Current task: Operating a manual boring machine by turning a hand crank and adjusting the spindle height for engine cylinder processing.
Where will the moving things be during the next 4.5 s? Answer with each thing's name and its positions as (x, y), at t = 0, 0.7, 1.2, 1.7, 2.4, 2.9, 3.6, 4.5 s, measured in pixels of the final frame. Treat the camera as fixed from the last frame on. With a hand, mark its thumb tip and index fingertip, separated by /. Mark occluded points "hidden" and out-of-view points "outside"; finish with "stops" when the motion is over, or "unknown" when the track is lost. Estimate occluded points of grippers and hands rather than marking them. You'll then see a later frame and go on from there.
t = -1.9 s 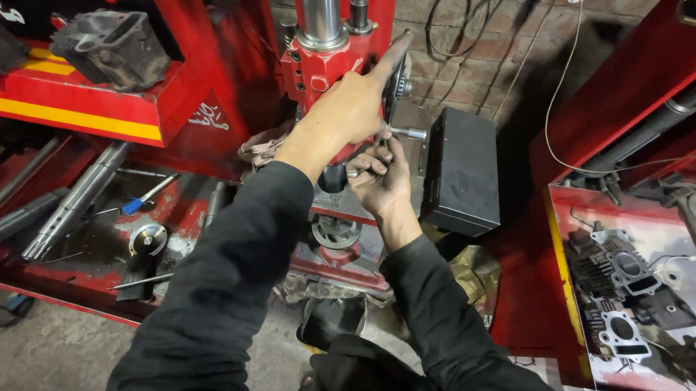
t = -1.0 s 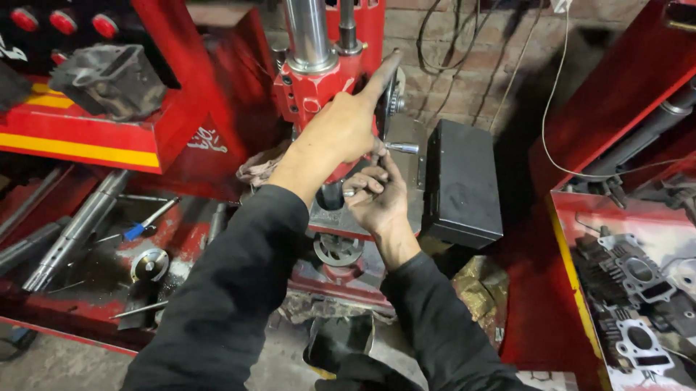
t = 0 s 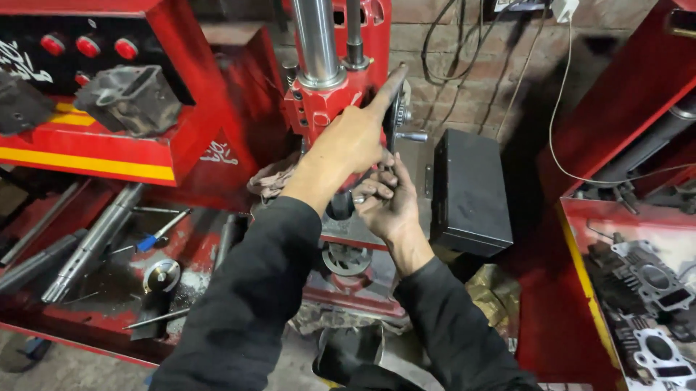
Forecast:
left hand: (383, 161)/(401, 73) (392, 162)/(402, 70) (388, 164)/(402, 78) (372, 149)/(400, 67) (370, 150)/(399, 69) (371, 152)/(400, 67) (371, 152)/(400, 66) (364, 150)/(400, 67)

